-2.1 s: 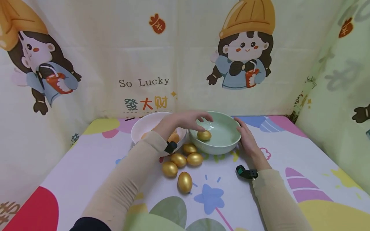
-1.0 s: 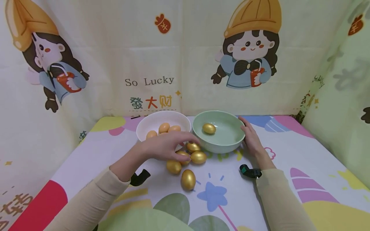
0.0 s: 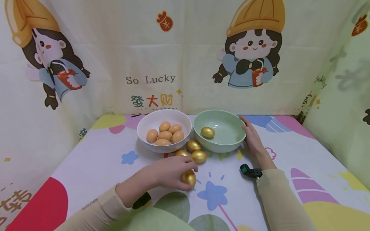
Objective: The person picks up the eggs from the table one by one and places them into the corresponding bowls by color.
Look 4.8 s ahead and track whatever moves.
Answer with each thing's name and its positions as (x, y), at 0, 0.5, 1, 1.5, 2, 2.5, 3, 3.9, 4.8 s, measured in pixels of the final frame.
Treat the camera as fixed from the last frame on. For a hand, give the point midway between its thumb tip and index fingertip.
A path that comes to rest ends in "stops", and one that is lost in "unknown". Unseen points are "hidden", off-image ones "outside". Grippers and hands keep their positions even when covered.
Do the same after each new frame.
golden egg: (189, 179) (191, 182) (194, 184) (195, 177) (201, 151) (214, 131) (214, 129) (213, 133) (211, 133)
left hand: (193, 183) (195, 188) (199, 193) (199, 183) (204, 155) (218, 134) (216, 132) (214, 135) (213, 133)

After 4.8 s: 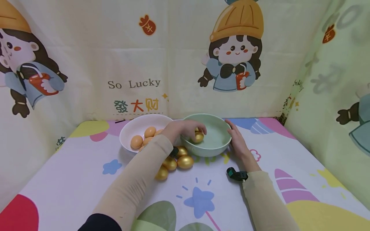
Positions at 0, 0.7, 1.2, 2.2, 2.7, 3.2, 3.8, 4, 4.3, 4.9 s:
golden egg: (197, 137) (199, 145) stops
golden egg: (185, 162) (185, 162) (185, 162) (186, 163) (187, 165) (189, 167) (191, 169) (193, 167) (195, 159) (199, 136)
left hand: (199, 137) (196, 135) (190, 146) (189, 167) (190, 168) (193, 170) (195, 173) (196, 172) (199, 163) (203, 139)

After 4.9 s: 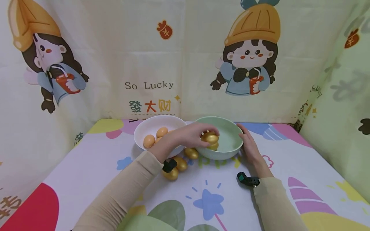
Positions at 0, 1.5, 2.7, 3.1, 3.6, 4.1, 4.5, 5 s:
left hand: (214, 141) (212, 142) (209, 136) (208, 135) (201, 144) (192, 160) (185, 171) (177, 178)

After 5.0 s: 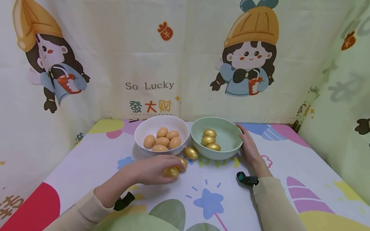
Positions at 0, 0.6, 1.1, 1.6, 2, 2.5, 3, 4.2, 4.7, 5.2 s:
golden egg: (171, 173) (168, 178) (168, 182) (168, 184) (177, 175) (191, 161) (204, 143) (211, 138) (211, 141) (207, 136)
left hand: (178, 177) (173, 181) (171, 186) (171, 188) (179, 179) (193, 163) (207, 146) (213, 139) (212, 143) (209, 143)

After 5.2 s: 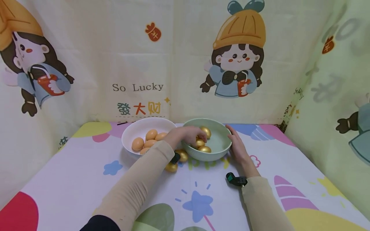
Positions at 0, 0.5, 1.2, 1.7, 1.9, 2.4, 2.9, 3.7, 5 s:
golden egg: (171, 166) (171, 166) (171, 166) (171, 166) (171, 166) (171, 166) (171, 166) (172, 168) (190, 162)
left hand: (200, 144) (199, 145) (197, 140) (193, 144) (190, 148) (187, 157) (181, 169) (175, 170) (193, 166)

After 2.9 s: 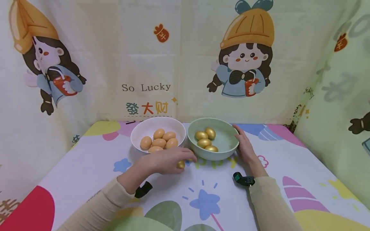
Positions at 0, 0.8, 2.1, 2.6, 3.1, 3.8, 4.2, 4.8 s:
golden egg: (179, 164) (179, 166) (197, 160) (209, 138) (207, 141) (207, 140) (206, 138) (205, 138)
golden egg: (210, 133) (210, 133) (210, 133) hidden hidden (219, 135) (224, 145) (224, 145)
left hand: (188, 167) (182, 168) (200, 165) (214, 142) (211, 144) (209, 143) (208, 144) (205, 145)

